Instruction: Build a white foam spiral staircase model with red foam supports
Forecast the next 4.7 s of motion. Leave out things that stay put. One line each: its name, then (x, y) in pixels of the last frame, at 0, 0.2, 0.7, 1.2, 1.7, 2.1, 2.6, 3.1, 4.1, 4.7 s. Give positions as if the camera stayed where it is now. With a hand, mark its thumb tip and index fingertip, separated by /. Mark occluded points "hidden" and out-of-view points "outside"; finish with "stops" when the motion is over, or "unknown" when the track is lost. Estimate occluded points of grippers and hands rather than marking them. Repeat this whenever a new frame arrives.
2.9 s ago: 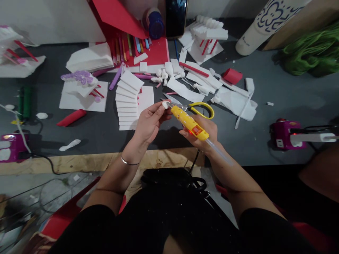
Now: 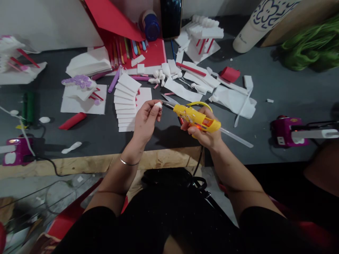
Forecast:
yellow hot glue gun: (196, 118) (196, 118) (194, 120) (193, 121) (192, 122) (193, 122) (193, 123) (195, 121) (198, 115) (170, 128)
small white foam piece: (158, 105) (159, 105) (161, 106) (163, 107) (163, 106) (162, 106) (164, 107) (163, 108) (162, 112) (119, 132)
left hand: (161, 103)/(160, 106) (163, 104)/(161, 106) (164, 105)/(161, 105) (167, 106)/(162, 107) (167, 106)/(162, 108) (165, 105)/(161, 108) (168, 108)/(163, 109) (167, 106)/(162, 110) (161, 114)/(163, 115) (120, 135)/(119, 134)
right hand: (186, 131)/(192, 123) (186, 131)/(193, 124) (185, 133)/(192, 125) (183, 133)/(192, 125) (181, 134)/(191, 126) (181, 132)/(192, 125) (181, 134)/(191, 125) (182, 131)/(193, 124) (193, 125)/(187, 125) (160, 143)/(171, 126)

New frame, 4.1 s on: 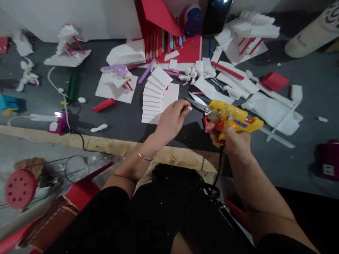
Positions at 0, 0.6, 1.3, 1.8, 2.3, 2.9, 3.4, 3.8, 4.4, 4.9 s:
yellow hot glue gun: (232, 116) (193, 126) (173, 131) (191, 125) stops
small white foam piece: (189, 108) (141, 120) (148, 118) (163, 114) stops
left hand: (187, 110)/(189, 112) (141, 124)/(140, 123) (147, 121)/(149, 120) (162, 115)/(162, 115) (162, 115)/(163, 114) (160, 116)/(163, 116) (162, 117)/(160, 113) (166, 115)/(159, 116) (166, 113)/(159, 118) (168, 116)/(157, 114)
right hand: (226, 125)/(214, 126) (180, 138)/(194, 124) (175, 139)/(170, 122) (187, 132)/(188, 120) (187, 131)/(186, 119) stops

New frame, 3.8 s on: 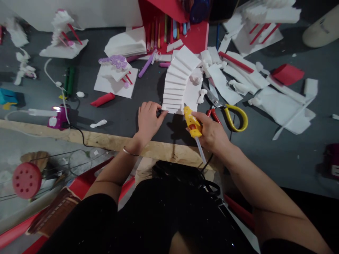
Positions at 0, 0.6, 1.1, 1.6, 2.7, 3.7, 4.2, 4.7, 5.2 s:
yellow hot glue gun: (192, 122) (192, 123) (193, 122) (194, 121) (195, 121) (194, 121) (193, 122) (194, 121) (224, 111)
small white foam piece: (164, 109) (164, 109) (164, 109) (164, 108) (164, 107) (163, 108) (163, 107) (143, 107) (143, 107)
left hand: (167, 111)/(160, 111) (167, 109)/(160, 113) (169, 111)/(158, 109) (164, 110)/(161, 112) (165, 113)/(163, 104) (159, 105)/(161, 104) (158, 106)/(159, 108) (148, 103)/(143, 105) (159, 113)/(160, 112)
right hand: (188, 129)/(187, 116) (189, 130)/(187, 116) (189, 129)/(187, 114) (188, 128)/(188, 112) (189, 130)/(189, 113) (189, 130)/(189, 114) (190, 130)/(188, 111) (190, 130)/(189, 111) (205, 120)/(226, 95)

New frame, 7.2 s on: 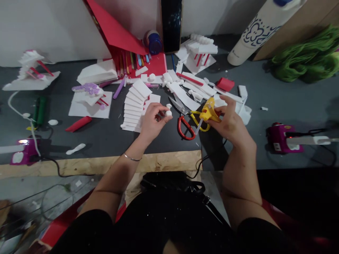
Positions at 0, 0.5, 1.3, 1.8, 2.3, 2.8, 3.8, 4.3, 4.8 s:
scissors with red and yellow handles: (185, 114) (185, 114) (185, 114) (185, 114) (185, 114) (185, 114) (185, 114) (181, 118) (177, 116)
knobby white foam scrap: (168, 114) (165, 113) (168, 116) (174, 124) (174, 127) (170, 122) stops
rounded white foam piece: hidden hidden hidden hidden (170, 83) (168, 109) (157, 111) (162, 112) (168, 119)
left hand: (172, 115)/(167, 112) (165, 116)/(166, 110) (172, 118)/(169, 117) (176, 121)/(168, 124) (174, 125)/(168, 125) (162, 114)/(163, 107) (156, 109)/(155, 110) (160, 110)/(159, 110) (171, 119)/(171, 119)
right hand: (206, 122)/(216, 99) (204, 124)/(209, 104) (210, 115)/(209, 101) (171, 90)/(171, 86) (173, 89)/(172, 89) (170, 112)/(170, 112) (182, 127)/(181, 124) (188, 120)/(185, 117) (183, 119)/(181, 112)

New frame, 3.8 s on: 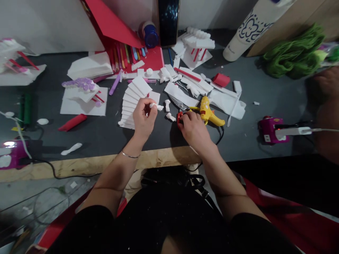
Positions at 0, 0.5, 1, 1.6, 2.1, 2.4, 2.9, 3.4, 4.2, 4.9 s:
scissors with red and yellow handles: (184, 110) (183, 113) (180, 110) (204, 86) (182, 103) (179, 111) (179, 108) (178, 107) (179, 110) (182, 106)
rounded white foam piece: (157, 107) (162, 108) (167, 115) (167, 108) (156, 96) (154, 89) (163, 92) (163, 93) (163, 98) (166, 99)
left hand: (157, 105)/(154, 106) (161, 106)/(159, 106) (170, 115)/(170, 115) (167, 108)/(164, 108) (151, 98)/(148, 101) (150, 92)/(148, 97) (161, 93)/(154, 99) (162, 94)/(153, 100) (168, 98)/(157, 103) (168, 96)/(160, 102)
right hand: (181, 123)/(179, 120) (186, 115)/(183, 113) (182, 115)/(179, 108) (193, 95)/(189, 89) (178, 121)/(180, 106) (168, 130)/(177, 111) (166, 126)/(173, 109) (166, 126)/(172, 109) (166, 124)/(172, 111) (168, 114)/(176, 106)

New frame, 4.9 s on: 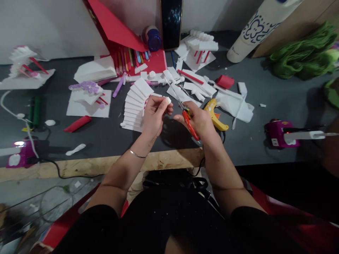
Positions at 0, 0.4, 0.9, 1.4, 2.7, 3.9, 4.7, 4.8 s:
scissors with red and yellow handles: (183, 109) (180, 106) (178, 101) stops
rounded white foam piece: (168, 101) (171, 108) (175, 111) (176, 111) (175, 111) (169, 106) (175, 108) (174, 108)
left hand: (170, 98)/(162, 104) (176, 113)/(168, 108) (176, 113)/(177, 110) (178, 114)/(172, 114) (174, 113)/(170, 116) (173, 111)/(171, 110) (176, 112)/(173, 114) (175, 112)/(172, 113)
right hand: (170, 116)/(178, 108) (179, 116)/(181, 102) (185, 109)/(179, 108) (176, 113)/(176, 111) (173, 113)/(174, 112) (174, 113)/(171, 112) (174, 111)/(176, 110) (174, 111)/(175, 110)

